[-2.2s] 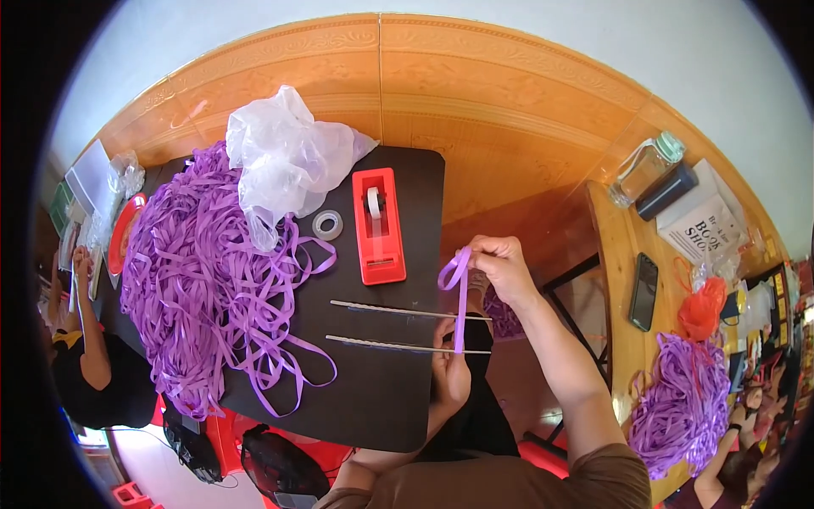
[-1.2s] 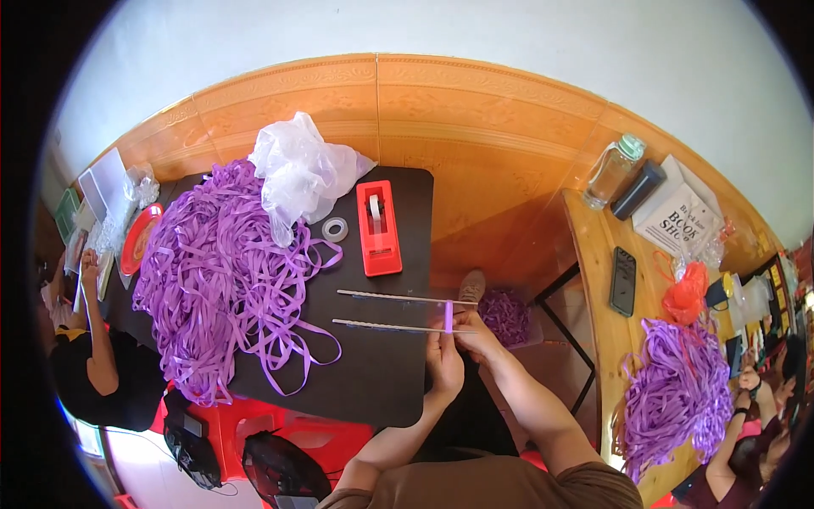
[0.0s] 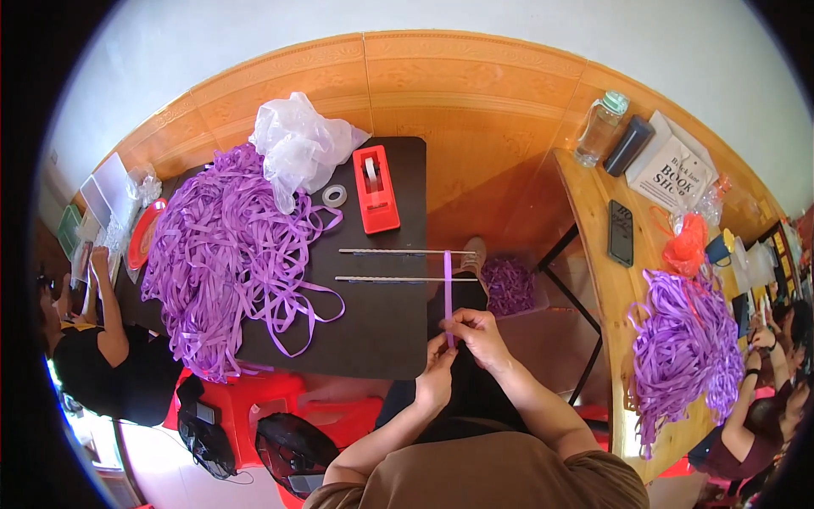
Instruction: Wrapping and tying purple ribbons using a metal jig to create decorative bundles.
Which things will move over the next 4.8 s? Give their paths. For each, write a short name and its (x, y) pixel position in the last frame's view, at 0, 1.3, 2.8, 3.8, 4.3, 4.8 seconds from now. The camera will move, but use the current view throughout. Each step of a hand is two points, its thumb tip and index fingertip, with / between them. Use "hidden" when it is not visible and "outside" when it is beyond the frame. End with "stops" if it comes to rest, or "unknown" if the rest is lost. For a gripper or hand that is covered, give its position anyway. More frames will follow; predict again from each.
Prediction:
purple ribbon: (448, 299) (447, 302) (447, 301) (449, 257) (452, 276) (449, 276)
left hand: (450, 348)/(450, 334) (445, 356)/(440, 337) (443, 364)/(444, 369) (468, 330)/(461, 306) (454, 276)/(442, 258) (450, 275)/(451, 264)
right hand: (447, 324)/(447, 328) (444, 328)/(446, 338) (451, 358)/(447, 350) (462, 232)/(460, 228) (446, 254)/(446, 255) (451, 274)/(445, 272)

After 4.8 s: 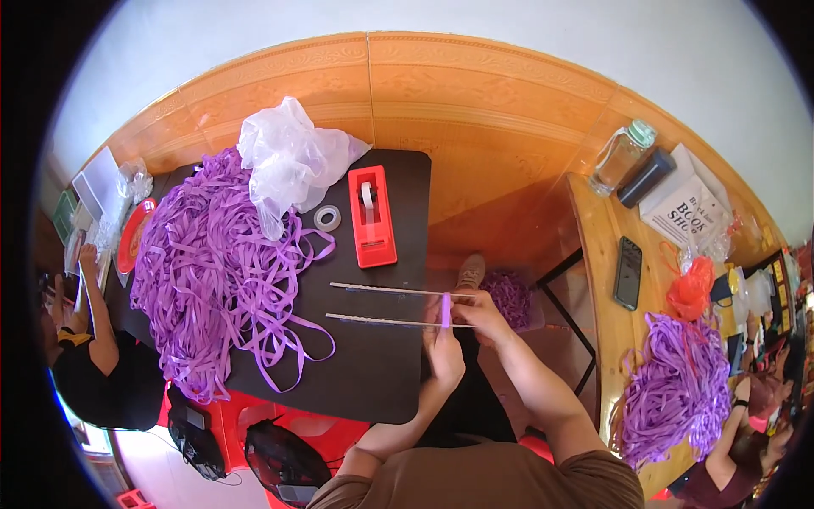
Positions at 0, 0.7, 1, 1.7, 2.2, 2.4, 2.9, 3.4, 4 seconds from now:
piece of clear tape: hidden hidden hidden hidden hidden (378, 212) (381, 241) (391, 251) (442, 283)
left hand: (448, 312)/(449, 300) (445, 329)/(450, 318) (426, 326)/(444, 316) (414, 310)/(457, 324) (419, 312)/(463, 323) (422, 311)/(464, 322) (426, 313)/(464, 318) (425, 314)/(462, 318) (419, 316)/(460, 325)
right hand: (448, 308)/(442, 304) (452, 341)/(446, 330) (463, 348)/(459, 338) (486, 327)/(484, 320) (381, 224)/(394, 226) (374, 223)/(384, 231) (382, 245)/(387, 256) (386, 254)/(395, 259) (454, 294)/(460, 299)

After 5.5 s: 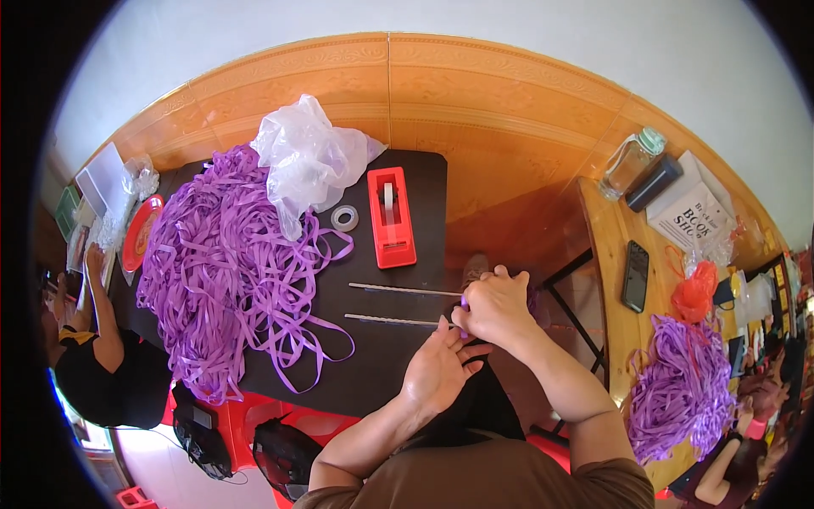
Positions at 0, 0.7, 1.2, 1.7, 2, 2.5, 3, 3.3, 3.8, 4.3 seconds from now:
right hand: (466, 315)/(478, 311) (482, 309)/(482, 311) (481, 315)/(473, 312) (454, 315)/(446, 311) (450, 312)/(447, 312) (470, 307)/(463, 288) (467, 311)/(469, 273) (465, 310)/(468, 273) (472, 296)/(456, 282) (495, 275)/(449, 273)

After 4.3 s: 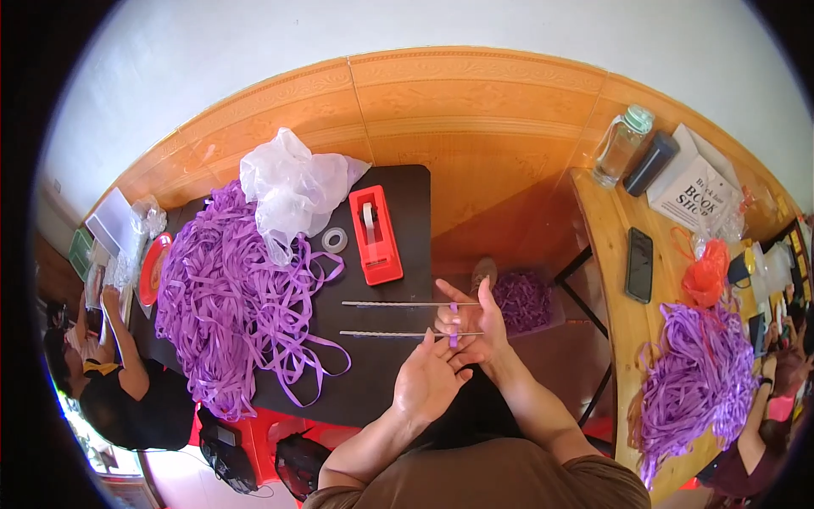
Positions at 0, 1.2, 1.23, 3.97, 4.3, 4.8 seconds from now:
purple ribbon: (454, 324) (454, 326) (455, 325) (551, 348) (546, 348) (545, 335)
right hand: (488, 280)/(440, 283) (451, 319)/(444, 288) (452, 319)/(445, 288) (558, 327)/(559, 323) stops

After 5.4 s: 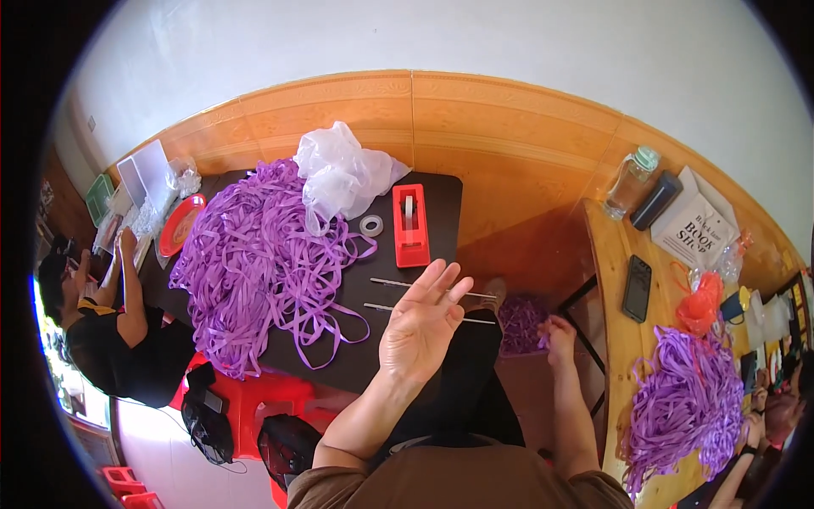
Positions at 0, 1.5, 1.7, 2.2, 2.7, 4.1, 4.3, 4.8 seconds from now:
purple ribbon: hidden (308, 326) (300, 298) (462, 370) (513, 328) (471, 330) (473, 337) (465, 361)
left hand: (431, 305)/(443, 265) (300, 299)/(297, 302) (304, 255)/(306, 253) (535, 327)/(547, 309) (497, 337)/(504, 328) (465, 324)/(472, 323) (472, 335)/(479, 333) (460, 406)/(470, 405)
right hand: (547, 324)/(547, 318) (441, 364)/(435, 354) (456, 352)/(450, 341) (524, 329)/(541, 282) (535, 323)/(535, 314) (467, 296)/(462, 286) (467, 323)/(463, 313) (458, 391)/(453, 388)

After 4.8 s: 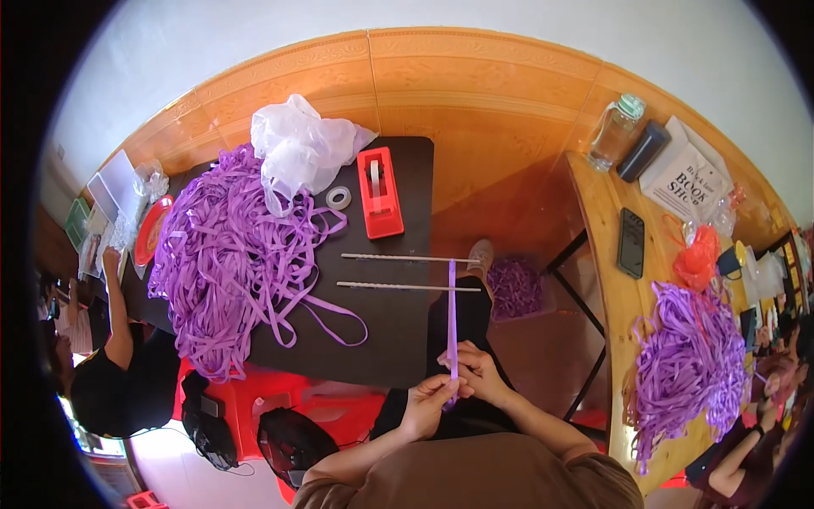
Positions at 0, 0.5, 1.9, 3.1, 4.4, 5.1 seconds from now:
purple ribbon: (453, 333) (449, 339) (450, 341) (452, 336) (453, 315) (498, 335)
left hand: (453, 383)/(464, 381) (444, 383)/(452, 382) (454, 409)/(453, 411) (455, 338)/(465, 333) (458, 332)/(469, 331) (490, 356)/(488, 329)
right hand: (449, 367)/(444, 363) (452, 401)/(447, 405) (449, 424)/(445, 427) (456, 421)/(454, 421) (453, 285)/(447, 285) (515, 321)/(513, 322)

